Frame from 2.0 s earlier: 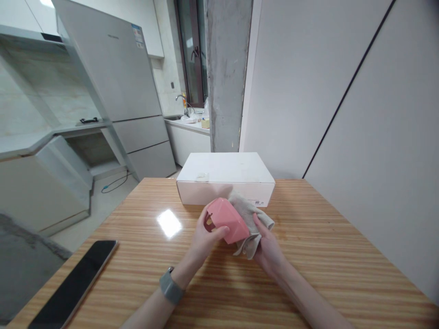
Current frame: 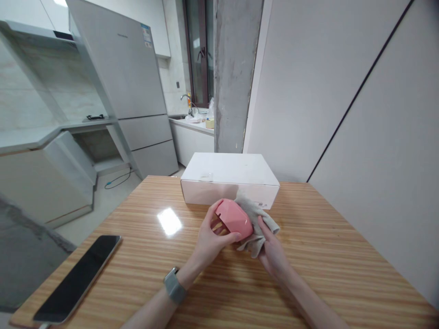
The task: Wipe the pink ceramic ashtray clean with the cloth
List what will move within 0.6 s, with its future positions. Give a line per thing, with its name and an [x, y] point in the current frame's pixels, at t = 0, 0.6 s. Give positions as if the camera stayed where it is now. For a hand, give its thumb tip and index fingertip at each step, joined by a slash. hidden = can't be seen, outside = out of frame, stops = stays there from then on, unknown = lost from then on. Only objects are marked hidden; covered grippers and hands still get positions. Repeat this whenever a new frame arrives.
left hand: [241, 234]/[223, 200] [233, 222]/[228, 209]

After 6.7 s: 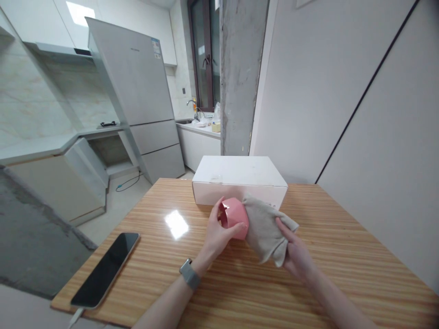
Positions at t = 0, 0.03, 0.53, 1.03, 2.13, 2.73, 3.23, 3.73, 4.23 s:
pink ceramic ashtray: [233, 218] [233, 217] [241, 224] [286, 231] [307, 234] [303, 232] stops
light grey cloth: [272, 232] [272, 232] [330, 300] [341, 302] [341, 294] stops
left hand: [242, 222]/[225, 199] [242, 222]/[224, 198] [249, 226]/[233, 206] [300, 260]/[289, 211] [323, 246]/[316, 220] [252, 285]/[248, 302] [248, 282]/[247, 299] stops

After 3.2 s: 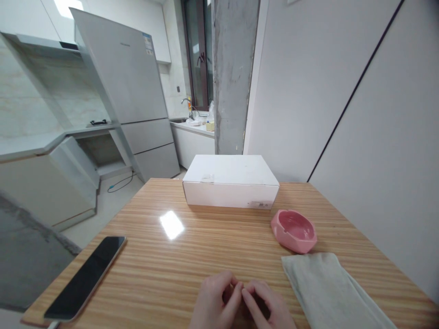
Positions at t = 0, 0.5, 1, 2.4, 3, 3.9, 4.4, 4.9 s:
left hand: [238, 284]/[237, 302] [238, 286]/[236, 303] [238, 285]/[236, 303] [238, 286]/[237, 302] [238, 287]/[237, 304] [239, 286]/[243, 294] [240, 287]/[242, 298] [241, 288]/[244, 293]

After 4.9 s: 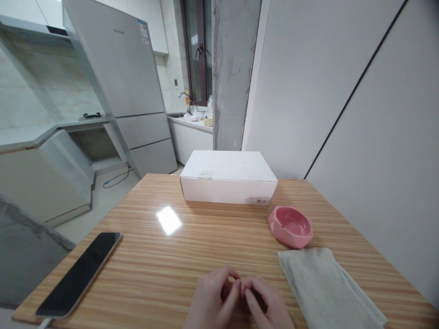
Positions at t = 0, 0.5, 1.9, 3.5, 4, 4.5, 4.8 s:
pink ceramic ashtray: [291, 227] [291, 227] [290, 228] [175, 211] stops
light grey cloth: [324, 288] [324, 288] [324, 288] [341, 301] [186, 296] [152, 290] [151, 286]
left hand: [238, 283]/[241, 287] [239, 283]/[241, 290] [307, 250]/[287, 211] [311, 286]/[287, 263] [181, 262]/[180, 251] [169, 253]/[170, 240] [238, 276]/[242, 286]

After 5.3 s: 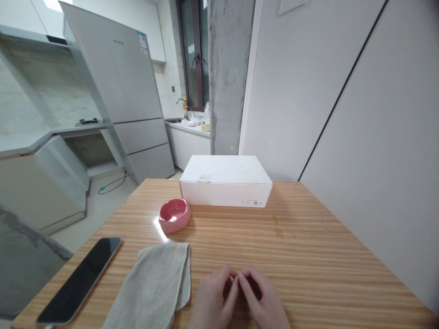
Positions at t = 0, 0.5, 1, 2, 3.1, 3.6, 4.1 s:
pink ceramic ashtray: [175, 215] [175, 215] [175, 215] [175, 215] [176, 215] [225, 213] [227, 215]
left hand: [237, 280]/[241, 288] [238, 280]/[241, 288] [237, 280]/[241, 288] [237, 279]/[241, 288] [182, 220]/[172, 202] [231, 224]/[221, 200] [235, 227]/[221, 200]

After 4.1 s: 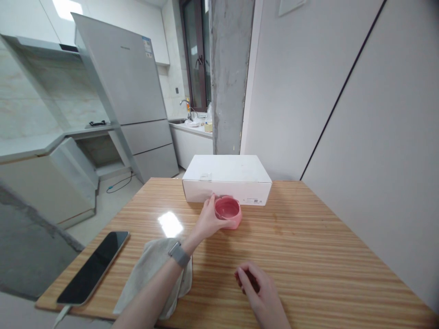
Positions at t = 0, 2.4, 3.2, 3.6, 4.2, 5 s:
pink ceramic ashtray: [227, 212] [231, 211] [228, 230] [226, 235] [223, 242] [225, 239]
light grey cloth: [157, 278] [254, 198] [235, 220] [234, 226] [232, 236] [233, 233]
left hand: [234, 223]/[221, 197] [240, 226]/[223, 196] [222, 205]/[229, 211] unknown
right hand: [237, 269]/[237, 283] [251, 202]/[249, 192] [231, 239]/[222, 221] [232, 245]/[220, 226] [233, 253]/[216, 234] [232, 250]/[218, 232]

